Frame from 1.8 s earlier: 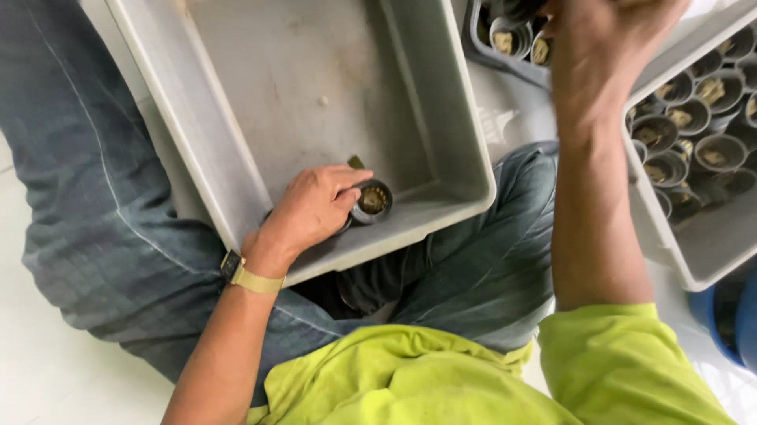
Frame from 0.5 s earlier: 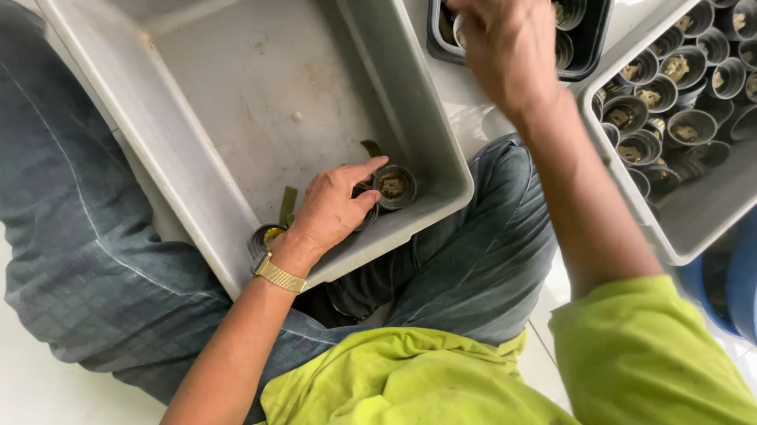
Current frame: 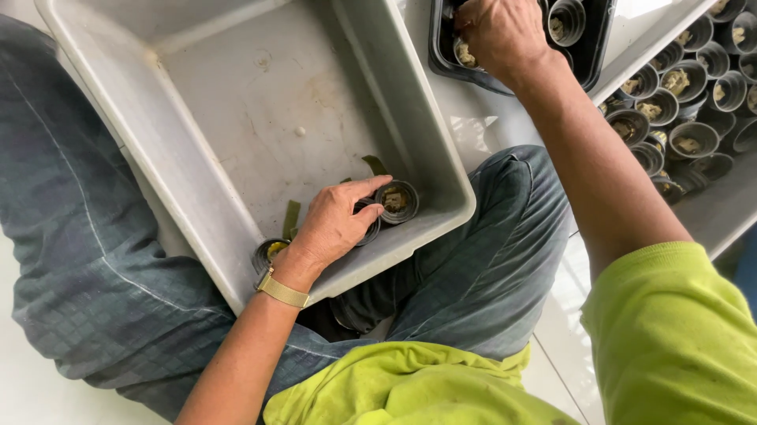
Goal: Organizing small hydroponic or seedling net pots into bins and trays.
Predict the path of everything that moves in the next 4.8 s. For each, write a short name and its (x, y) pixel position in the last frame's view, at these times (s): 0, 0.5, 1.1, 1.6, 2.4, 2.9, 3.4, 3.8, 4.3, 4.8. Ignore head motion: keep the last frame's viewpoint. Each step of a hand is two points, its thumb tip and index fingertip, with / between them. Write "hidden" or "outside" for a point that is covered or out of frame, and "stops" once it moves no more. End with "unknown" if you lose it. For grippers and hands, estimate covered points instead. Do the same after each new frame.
net pot with dark strip: (470, 50) (435, 94) (387, 155) (388, 152) (408, 147) stops
net pot with olive strip: hidden (474, 25) (474, 25) (474, 25) (474, 25) (480, 19) (443, 2) (349, 130) (360, 139) (357, 167)
left hand: (381, 208)/(388, 177) (381, 204)/(390, 174) (382, 207)/(386, 173) (388, 197)/(375, 151) (390, 199)/(379, 147) (391, 196)/(382, 141) (390, 192)/(382, 138) (396, 193)/(386, 145) (350, 167)/(348, 151) (340, 170)/(335, 155)

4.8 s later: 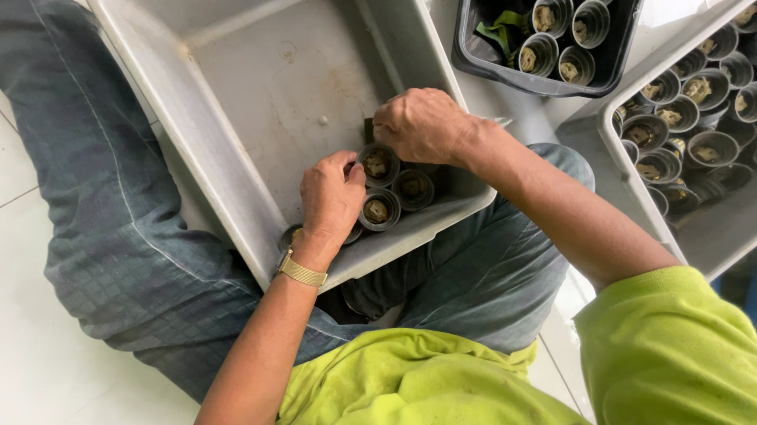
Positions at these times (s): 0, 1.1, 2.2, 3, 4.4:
net pot with olive strip: (377, 165) (382, 146) stops
yellowish net pot with teal-green strip: hidden (557, 10) (326, 139) (306, 163) (313, 187)
net pot with lime-green strip: hidden (544, 55) hidden (355, 74) (347, 162)
left hand: (360, 167)/(357, 152) (333, 162)/(320, 131) (313, 140)/(299, 111) (289, 156)/(295, 146) (300, 173)/(302, 170)
right hand: (384, 132)/(386, 131) (555, 38)/(538, 19) (336, 113)/(334, 105) (377, 92)/(361, 75) (369, 180)/(361, 175)

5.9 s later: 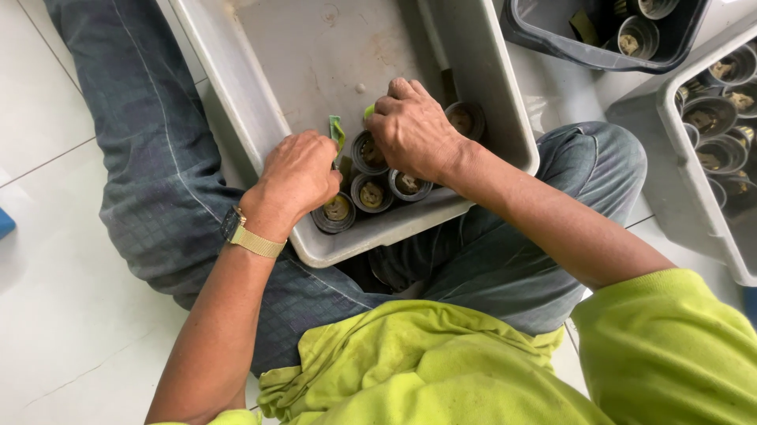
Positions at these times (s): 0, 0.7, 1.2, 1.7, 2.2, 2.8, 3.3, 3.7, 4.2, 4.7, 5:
yellowish net pot with teal-green strip: (335, 172) hidden hidden hidden hidden hidden (308, 151) stops
net pot with lime-green strip: (371, 151) (367, 152) (354, 133) stops
gray net pot with yellow base: hidden hidden outside (408, 34) (251, 105) (252, 130) (257, 128) (260, 123) (262, 117) stops
left hand: (332, 171)/(322, 163) (350, 151)/(345, 139) (370, 169)/(357, 135) (378, 170)/(360, 139) (387, 176)/(366, 156) (385, 175)/(368, 149) (312, 182)/(296, 166) (310, 185)/(290, 165) (317, 180)/(291, 145) (318, 179)/(284, 138) (324, 182)/(287, 138)
right hand: (383, 133)/(378, 125) (375, 134)/(369, 122) outside outside (292, 117)/(294, 115) (295, 128)/(294, 125) (299, 123)/(296, 125) (301, 122)/(289, 124) (322, 135)/(314, 128) (328, 136)/(321, 131) (324, 142)/(300, 132)

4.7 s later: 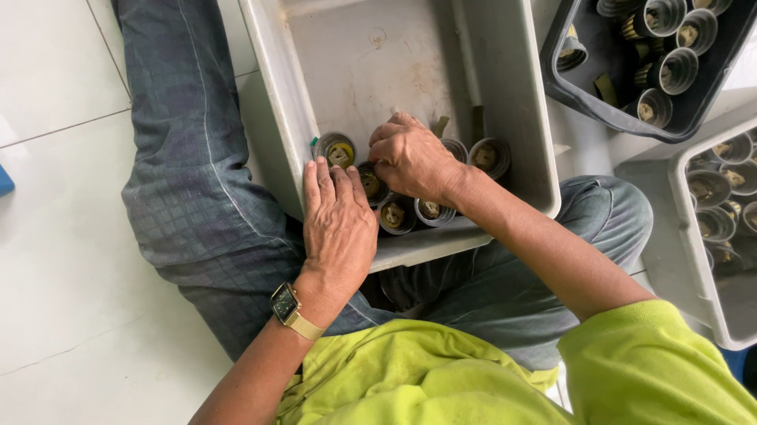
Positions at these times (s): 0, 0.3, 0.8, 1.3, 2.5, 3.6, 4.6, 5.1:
yellow-based net pot with olive strip: (570, 51) (570, 51) (570, 51) (547, 57) (393, 128) (386, 138) stops
left hand: (373, 208)/(347, 165) (378, 212)/(350, 165) (377, 206)/(352, 161) (376, 210)/(347, 165) (383, 190)/(364, 152) (397, 181)/(385, 149) (399, 183)/(384, 159) (395, 181)/(381, 157)
right hand: (382, 166)/(375, 160) (379, 172)/(357, 159) (376, 163)/(367, 151) (572, 54)/(570, 38) (406, 111)/(397, 106) (429, 116)/(418, 96) (662, 53)/(661, 55) (447, 113)/(444, 108)

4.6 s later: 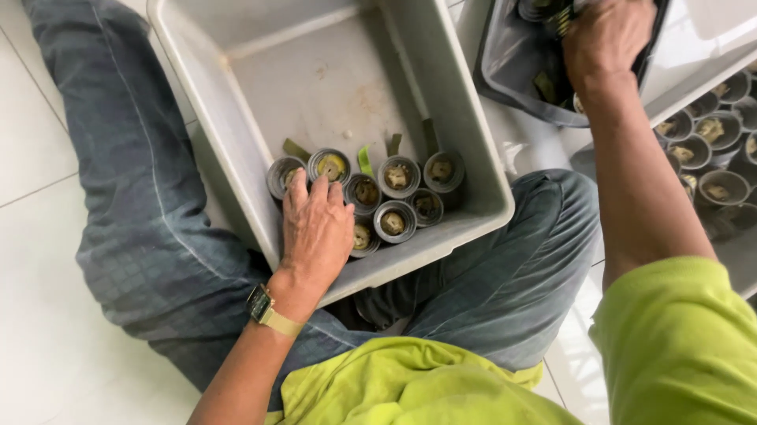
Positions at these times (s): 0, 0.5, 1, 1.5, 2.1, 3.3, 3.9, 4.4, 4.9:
gray net pot with yellow base: (286, 177) (286, 177) (286, 177) (286, 177) (286, 177) (291, 168) (291, 177) (288, 191) (284, 205)
slotted gray net pot with olive strip: hidden (374, 110) (354, 142) (355, 146) (355, 147) (357, 153) stops
left hand: (353, 209)/(335, 188) (350, 207)/(332, 187) (340, 202)/(336, 156) (336, 199)/(347, 162) (335, 200)/(346, 163) (281, 155)/(285, 133) (271, 174)/(273, 168) (285, 196)/(288, 177) (311, 229)/(308, 199)
right hand: (593, 21)/(593, 23) (386, 130)/(381, 126) (386, 161)/(373, 154) (388, 173)/(374, 160) (386, 169)/(365, 154) (386, 169)/(370, 161) stops

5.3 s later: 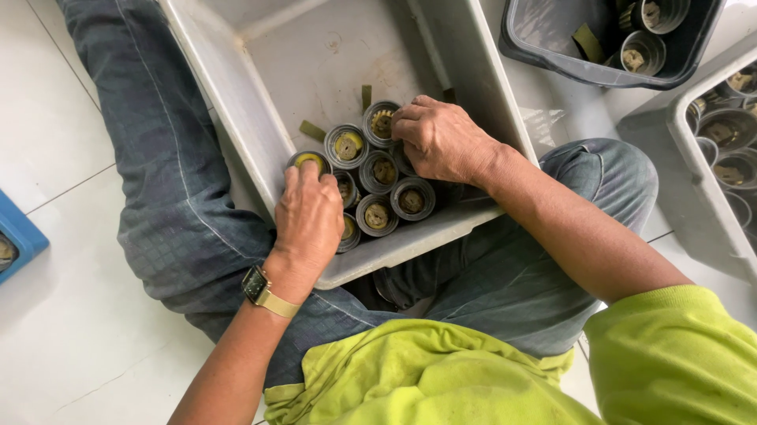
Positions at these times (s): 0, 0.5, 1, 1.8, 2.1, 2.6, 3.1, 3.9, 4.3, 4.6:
yellowish net pot with teal-green strip: (343, 188) (343, 188) (340, 186) (317, 210) (312, 224) hidden hidden (321, 192) stops
gray net pot with yellow base: (307, 166) (313, 186) (313, 186) (313, 186) (313, 186) (313, 186) (313, 186) hidden hidden hidden
yellow-based net pot with olive strip: (345, 145) (345, 145) (345, 145) (345, 145) (345, 145) (345, 145) (345, 145) (366, 140) (362, 140) hidden
slotted gray net pot with olive strip: (382, 123) (385, 121) (386, 118) (403, 128) (403, 128) (403, 128) (403, 128) (403, 128) (389, 111) (400, 114)
left hand: (335, 194)/(328, 184) (362, 201)/(332, 192) (323, 190)/(322, 182) (320, 138)/(321, 151) (312, 125)/(313, 132) (320, 125)/(320, 135) (321, 134)/(320, 150) (324, 141)/(328, 144) (332, 140)/(339, 128) (336, 129)/(352, 117)
right hand: (411, 140)/(397, 135) (412, 140)/(403, 135) (415, 136)/(402, 131) (344, 202)/(325, 193) (345, 207)/(330, 199) (358, 210)/(346, 205) (357, 213)/(339, 204) (364, 121)/(358, 112) (398, 95)/(378, 92) (430, 79)/(404, 72)

